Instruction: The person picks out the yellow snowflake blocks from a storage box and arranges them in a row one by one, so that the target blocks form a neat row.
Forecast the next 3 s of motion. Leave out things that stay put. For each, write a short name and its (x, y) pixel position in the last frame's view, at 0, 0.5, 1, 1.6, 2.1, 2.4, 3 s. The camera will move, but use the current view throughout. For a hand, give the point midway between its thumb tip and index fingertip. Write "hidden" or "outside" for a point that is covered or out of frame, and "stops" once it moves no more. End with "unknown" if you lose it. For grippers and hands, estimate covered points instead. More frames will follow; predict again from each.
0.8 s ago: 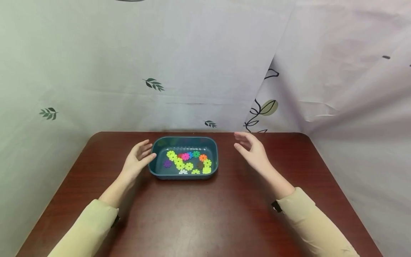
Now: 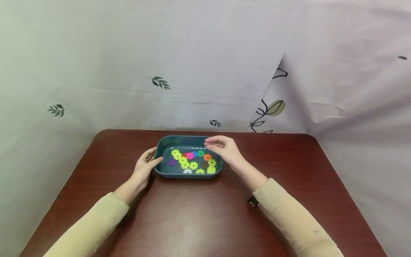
right hand: (203, 145) (189, 153) (188, 165) (187, 167) (187, 168) (187, 168) (187, 157)

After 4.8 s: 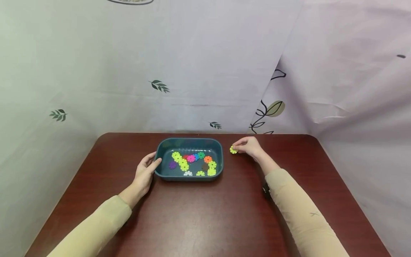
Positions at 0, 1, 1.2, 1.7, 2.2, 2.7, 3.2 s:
right hand: (230, 148) (226, 153) (226, 153) (227, 153) (227, 147) (228, 137) (218, 133)

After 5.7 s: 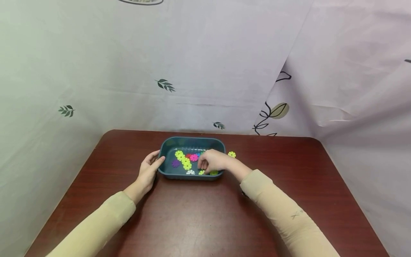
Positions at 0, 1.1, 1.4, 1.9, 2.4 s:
right hand: (198, 174) (200, 175) (199, 175) (197, 173) (196, 165)

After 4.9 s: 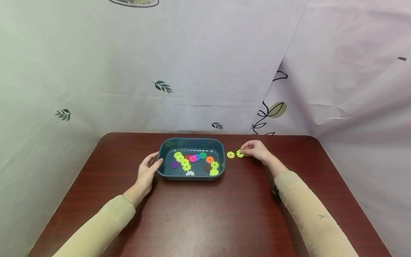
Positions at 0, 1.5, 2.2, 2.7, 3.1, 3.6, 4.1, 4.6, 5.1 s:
right hand: (239, 152) (238, 153) (239, 152) (233, 145) (222, 140) (209, 144) (197, 150) (189, 156) (187, 163)

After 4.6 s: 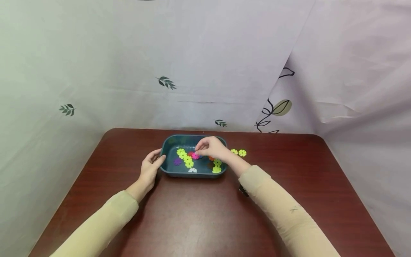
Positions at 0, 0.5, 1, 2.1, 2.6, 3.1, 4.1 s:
right hand: (192, 153) (190, 161) (186, 163) (183, 163) (182, 161) (183, 161) (184, 155)

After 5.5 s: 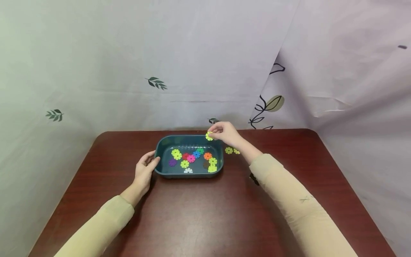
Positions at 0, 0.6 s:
yellow snowflake block: (209, 136) (228, 134)
right hand: (205, 135) (225, 133)

